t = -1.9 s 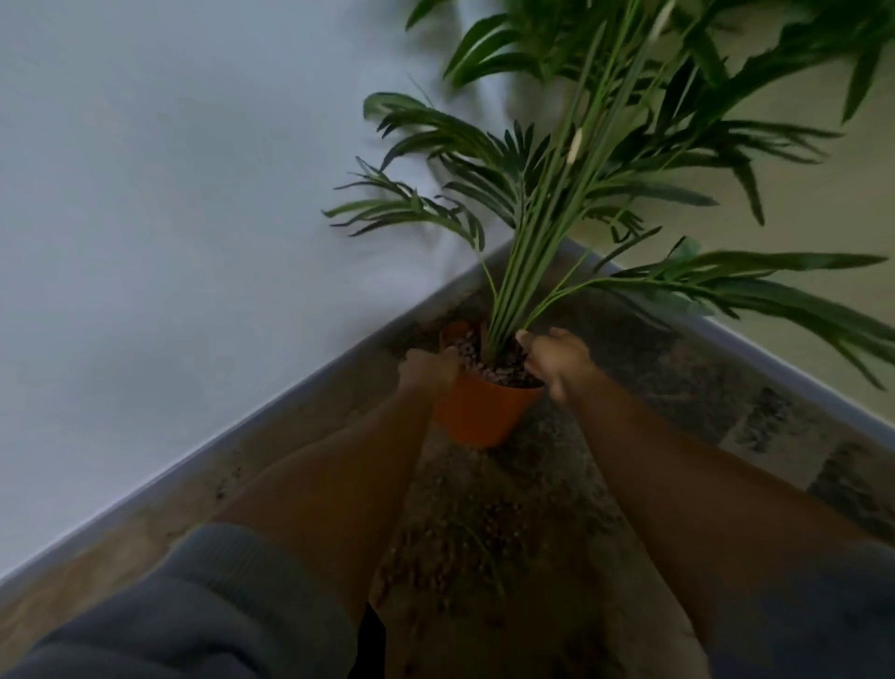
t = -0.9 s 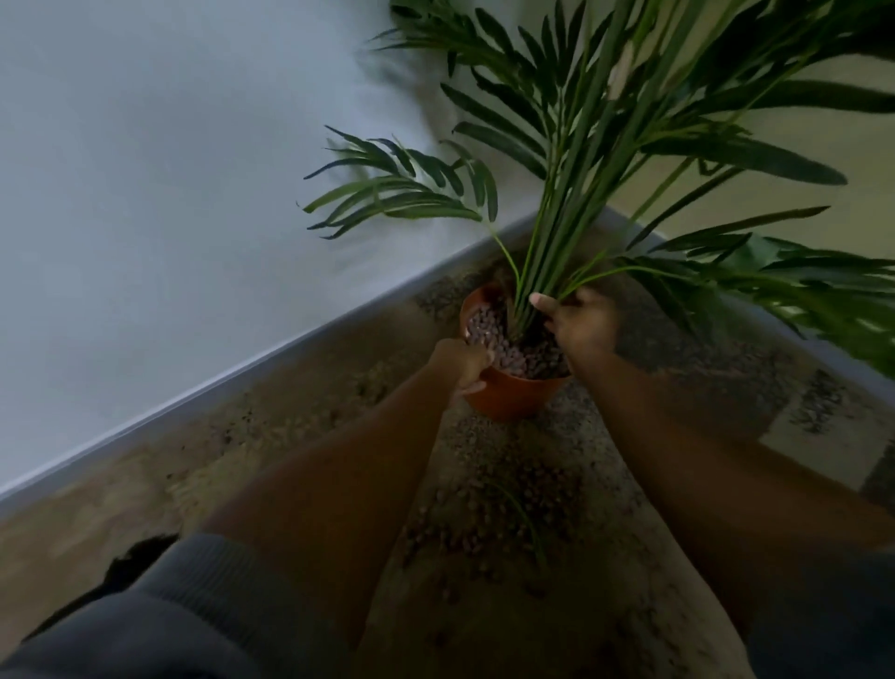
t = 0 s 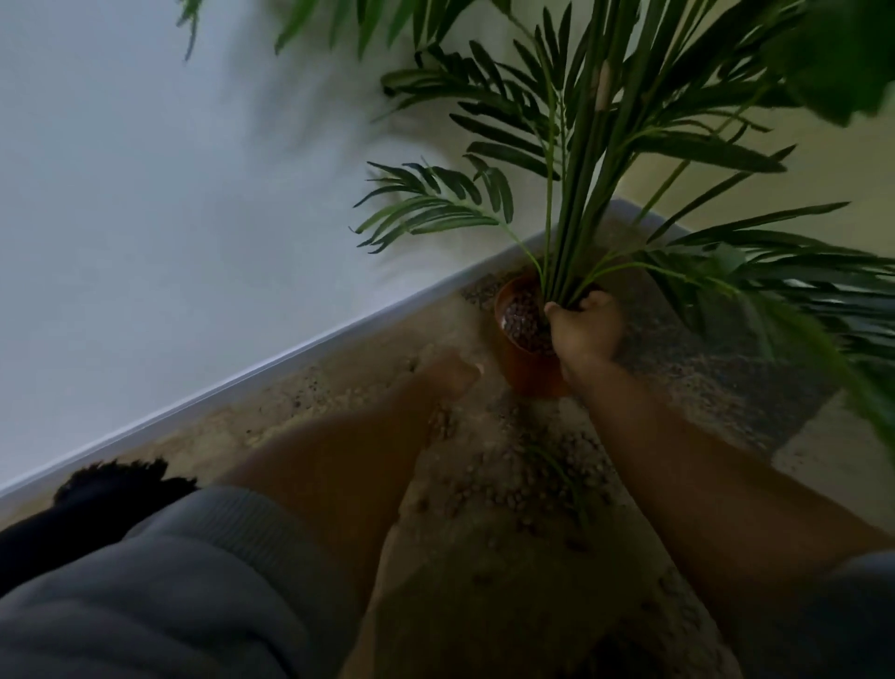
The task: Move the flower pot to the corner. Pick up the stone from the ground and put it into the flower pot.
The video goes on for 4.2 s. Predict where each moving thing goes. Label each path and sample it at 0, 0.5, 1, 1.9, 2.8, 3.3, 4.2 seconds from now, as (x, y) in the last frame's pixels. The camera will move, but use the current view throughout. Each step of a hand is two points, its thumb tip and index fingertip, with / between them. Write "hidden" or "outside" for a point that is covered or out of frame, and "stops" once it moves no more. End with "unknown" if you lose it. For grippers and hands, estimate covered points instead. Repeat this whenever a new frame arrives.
handful of brown clay pebbles: hidden hidden hidden hidden (421, 421) (474, 422) (519, 385)
left hand: (476, 364)/(471, 382) (357, 374)/(365, 384) (321, 422)/(302, 412) (319, 402)/(326, 393) (422, 420)/(424, 409) (446, 460)/(444, 448) (463, 365)/(472, 367)
right hand: (549, 304)/(580, 298) (410, 347)/(424, 339) (389, 384)/(400, 363) (381, 388)/(379, 388) (431, 411)/(428, 406) (462, 402)/(459, 403) (511, 363)/(501, 368)

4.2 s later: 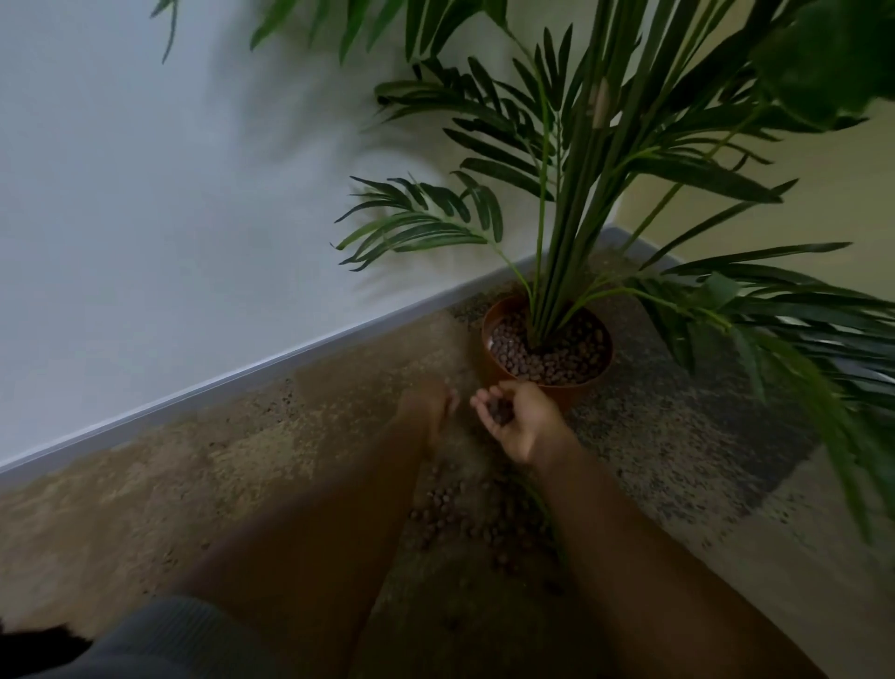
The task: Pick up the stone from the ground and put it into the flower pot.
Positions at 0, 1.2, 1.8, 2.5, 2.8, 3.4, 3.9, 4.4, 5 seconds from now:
handful of brown clay pebbles: hidden hidden hidden (453, 447) (436, 470) (428, 512) (427, 515) (473, 500) (483, 485)
left hand: (443, 385)/(452, 388) (432, 381)/(441, 382) (459, 375)/(454, 359) (449, 422)/(456, 419) (429, 471)/(420, 478) (411, 536)/(414, 509) (413, 521)/(417, 515) (416, 497)/(424, 496) (424, 458)/(441, 460)
right hand: (494, 386)/(483, 391) (473, 428)/(477, 426) (470, 438)/(475, 412) (452, 450)/(450, 429) (425, 489)/(425, 483) (434, 523)/(427, 511) (439, 516)/(429, 509) (462, 489)/(458, 489) (474, 479)/(476, 471)

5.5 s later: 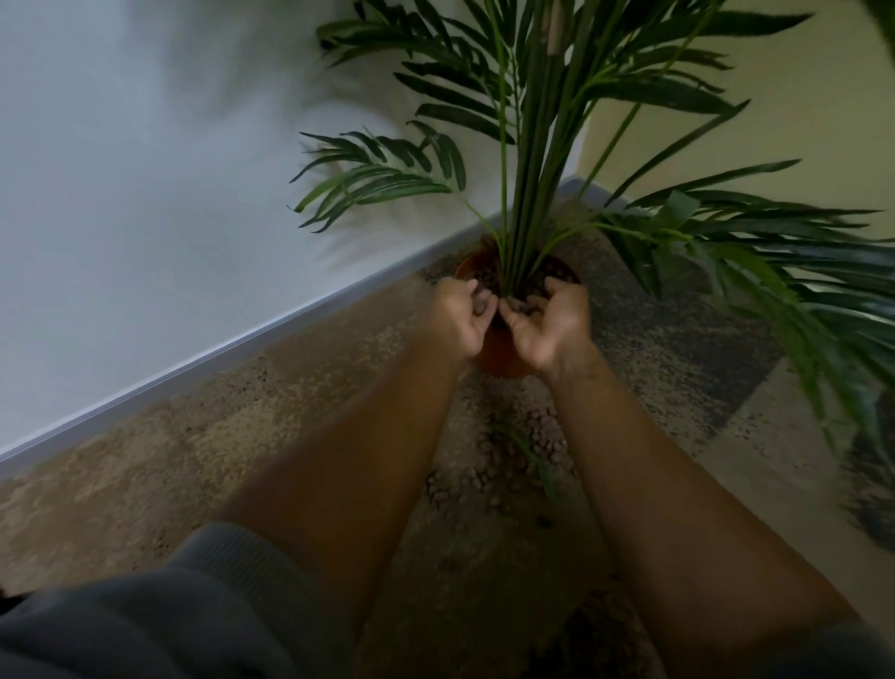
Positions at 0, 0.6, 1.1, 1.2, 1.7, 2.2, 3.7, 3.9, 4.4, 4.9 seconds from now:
handful of brown clay pebbles: hidden hidden hidden (388, 473) (401, 481) (405, 466) hidden hidden hidden hidden
left hand: (464, 287)/(480, 281) (397, 326)/(409, 317) (367, 471)/(356, 431) (375, 489)/(355, 430) (396, 506)/(393, 482) (387, 477)/(396, 481) (401, 299)/(417, 291) (389, 352)/(398, 343) (332, 479)/(330, 475) (347, 511)/(340, 505)
right hand: (541, 282)/(516, 282) (448, 332)/(440, 330) (392, 471)/(414, 431) (390, 495)/(404, 452) (408, 494)/(399, 480) (410, 461)/(408, 456) (478, 308)/(468, 299) (428, 354)/(426, 340) (363, 492)/(368, 470) (359, 512)/(346, 510)

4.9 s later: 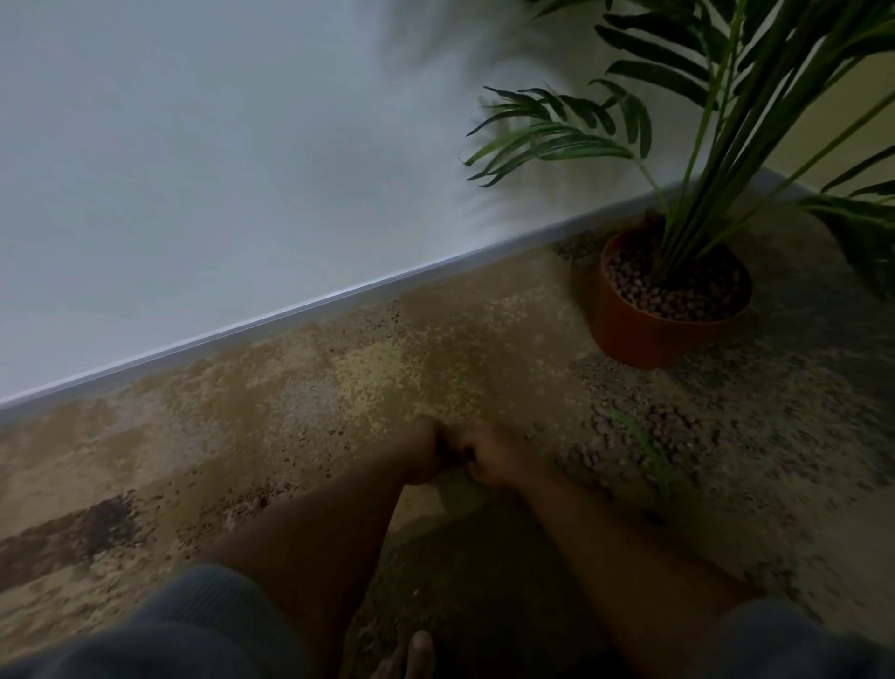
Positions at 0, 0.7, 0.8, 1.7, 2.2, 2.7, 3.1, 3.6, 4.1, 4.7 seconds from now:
handful of brown clay pebbles: (454, 452) (526, 442) (527, 441) (525, 442) (515, 442) (536, 428) (560, 398) (652, 275) hidden hidden
left hand: (458, 453)/(450, 447) (510, 446)/(516, 439) (514, 454)/(516, 440) (518, 445)/(513, 431) (496, 423)/(502, 438) (507, 404)/(519, 407) (527, 374)/(541, 376) (612, 251)/(634, 247) (580, 248)/(597, 244) (352, 381)/(364, 376)
right hand: (470, 457)/(456, 453) (536, 450)/(523, 433) (537, 453)/(523, 437) (518, 454)/(510, 434) (521, 454)/(514, 443) (534, 413)/(534, 415) (562, 383)/(560, 378) (687, 264)/(673, 260) (631, 271)/(616, 260) (382, 414)/(377, 427)

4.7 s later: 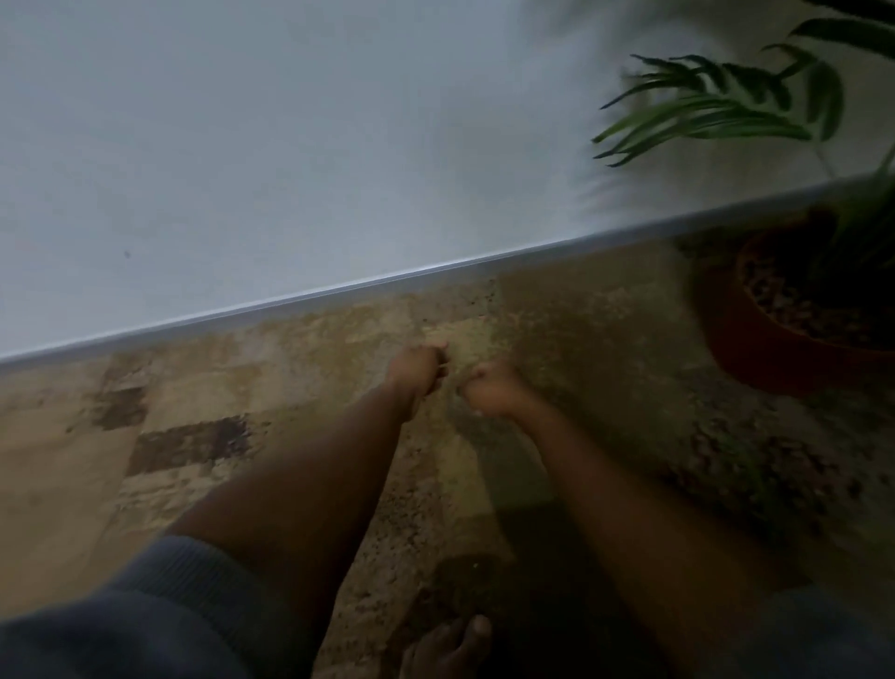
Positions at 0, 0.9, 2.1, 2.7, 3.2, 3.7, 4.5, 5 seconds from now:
handful of brown clay pebbles: hidden hidden (600, 469) (611, 469) (612, 472) (600, 464) (650, 459) (663, 431)
left hand: (441, 352)/(453, 349) (357, 442)/(358, 444) (582, 478)/(586, 427) (602, 501)/(603, 449) (612, 476)/(605, 458) (591, 482)/(598, 460) (594, 480)/(598, 465) (583, 410)/(602, 404)
right hand: (465, 389)/(458, 400) (406, 434)/(403, 429) (631, 533)/(631, 455) (614, 502)/(614, 469) (607, 496)/(610, 464) (612, 478)/(610, 468) (647, 451)/(655, 446) (673, 403)/(663, 412)

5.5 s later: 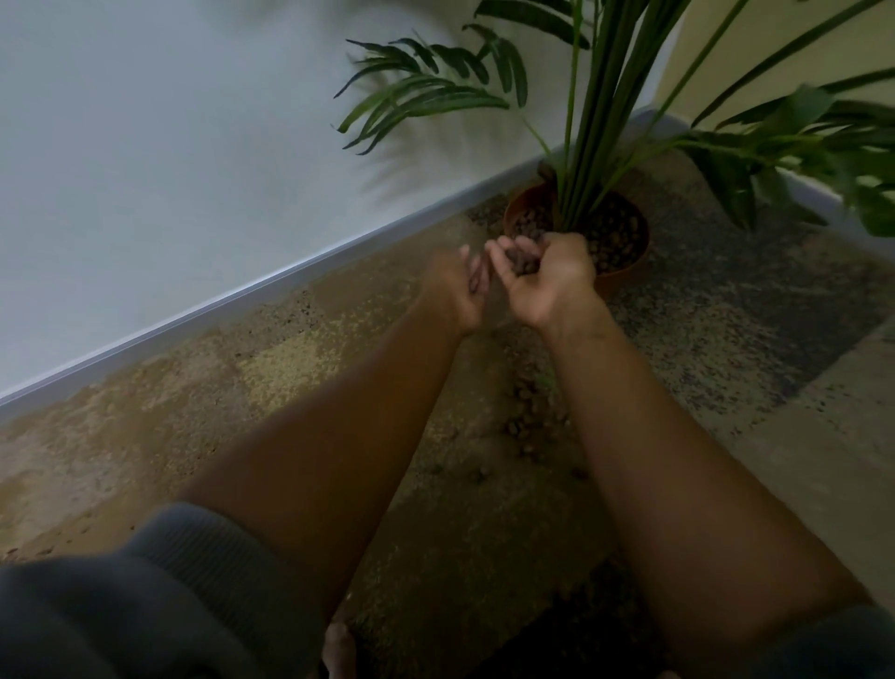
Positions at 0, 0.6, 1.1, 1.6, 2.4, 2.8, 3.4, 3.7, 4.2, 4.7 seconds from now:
handful of brown clay pebbles: hidden hidden hidden (467, 443) (460, 460) (463, 460) (497, 450) (493, 448) (493, 440) (534, 414)
left hand: (461, 255)/(482, 247) (475, 222)/(502, 221) (449, 386)/(450, 392) (453, 489)/(455, 438) (439, 485)/(449, 466) (456, 467)/(457, 465) (481, 461)/(487, 451) (481, 454)/(490, 451) (481, 449)/(481, 444) (488, 427)/(495, 428)
right hand: (540, 239)/(520, 236) (605, 219)/(582, 221) (487, 384)/(487, 381) (467, 459)/(474, 441) (473, 474)/(464, 464) (469, 466)/(458, 452) (497, 456)/(503, 445) (497, 450)/(498, 444) (495, 438)/(492, 432) (526, 408)/(521, 396)

